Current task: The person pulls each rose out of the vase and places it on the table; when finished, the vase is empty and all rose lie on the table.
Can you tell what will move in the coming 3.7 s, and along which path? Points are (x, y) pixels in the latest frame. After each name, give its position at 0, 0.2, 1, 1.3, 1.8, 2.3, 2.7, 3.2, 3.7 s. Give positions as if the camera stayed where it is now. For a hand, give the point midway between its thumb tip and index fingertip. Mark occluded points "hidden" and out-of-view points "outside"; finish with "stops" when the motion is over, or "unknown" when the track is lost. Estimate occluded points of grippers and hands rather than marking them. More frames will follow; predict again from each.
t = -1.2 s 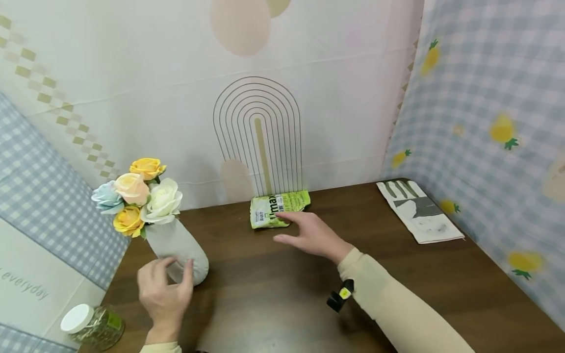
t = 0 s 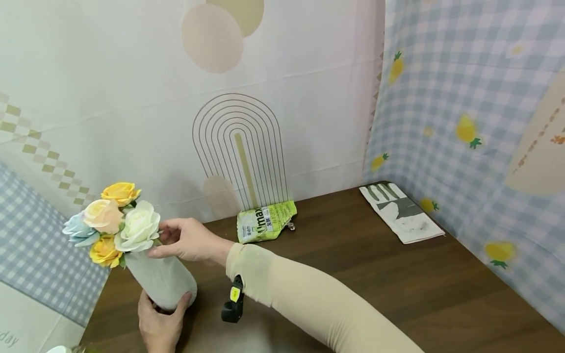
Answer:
white rose: (139, 227) (139, 227) (140, 231) (137, 232) (141, 216) (162, 202) (176, 191) (169, 183) (201, 164)
right hand: (152, 244) (147, 246) (151, 242) (153, 242) (151, 226) (161, 211) (170, 202) (166, 197) (191, 172)

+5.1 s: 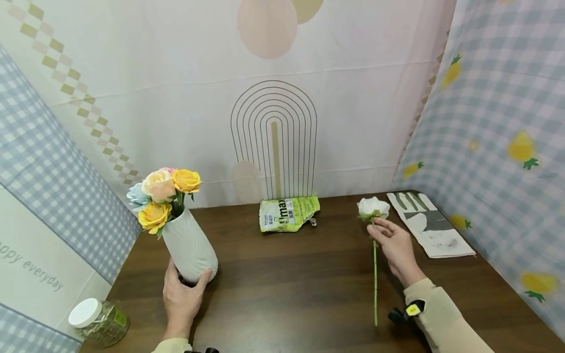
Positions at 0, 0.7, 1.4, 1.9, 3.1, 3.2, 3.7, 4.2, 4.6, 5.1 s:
white rose: (373, 209) (374, 222) (379, 222) stops
right hand: (373, 222) (386, 240) (390, 239) (391, 239) (392, 237) (392, 234) (353, 211) (230, 217) (195, 209) (183, 206)

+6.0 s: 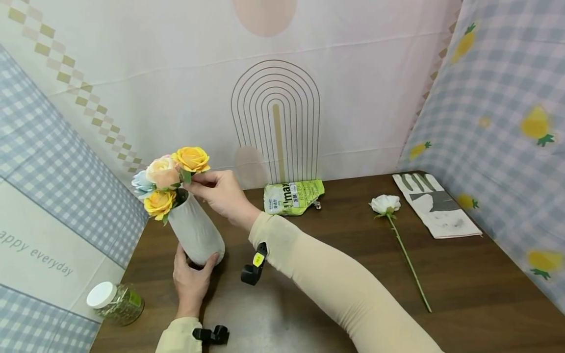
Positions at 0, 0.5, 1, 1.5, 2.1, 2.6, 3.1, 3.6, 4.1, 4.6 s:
yellow rose: (192, 160) (204, 151) (233, 140) (262, 127) (336, 132) (368, 164) (364, 184) (361, 201) (360, 208) (363, 210)
right hand: (188, 183) (195, 172) (215, 161) (241, 147) (311, 146) (354, 184) (369, 205) (366, 218) (369, 225) (371, 226)

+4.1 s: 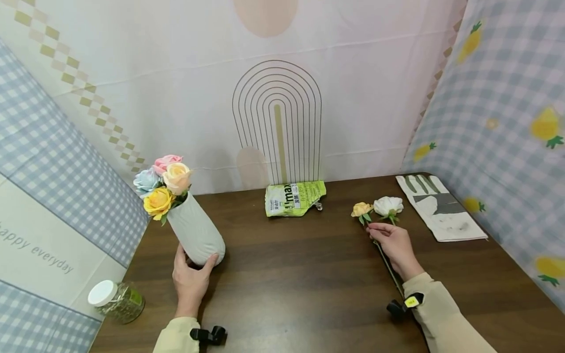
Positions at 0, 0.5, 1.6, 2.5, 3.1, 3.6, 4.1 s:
right hand: (370, 227) (373, 228) (374, 229) (376, 215) (317, 185) (221, 200) (191, 202)

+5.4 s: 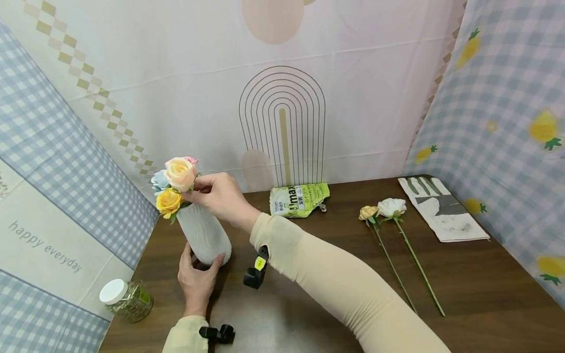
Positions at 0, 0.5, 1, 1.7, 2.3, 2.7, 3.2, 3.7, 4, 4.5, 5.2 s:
peach rose: (180, 174) (184, 149) (213, 145) (253, 142) (350, 151) (364, 175) (357, 188) (351, 199) (345, 205) (345, 211) (347, 215)
right hand: (184, 192) (185, 176) (202, 169) (234, 159) (322, 165) (348, 195) (355, 208) (352, 219) (351, 225) (353, 230) (355, 235)

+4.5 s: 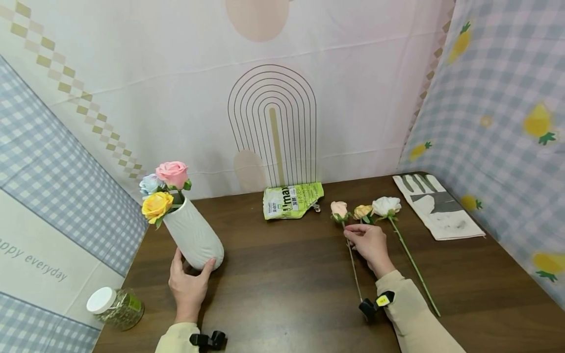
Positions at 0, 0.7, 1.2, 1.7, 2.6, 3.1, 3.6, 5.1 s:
right hand: (347, 230) (350, 235) (350, 236) (351, 234) (359, 232) (359, 231) (356, 224) (187, 196)

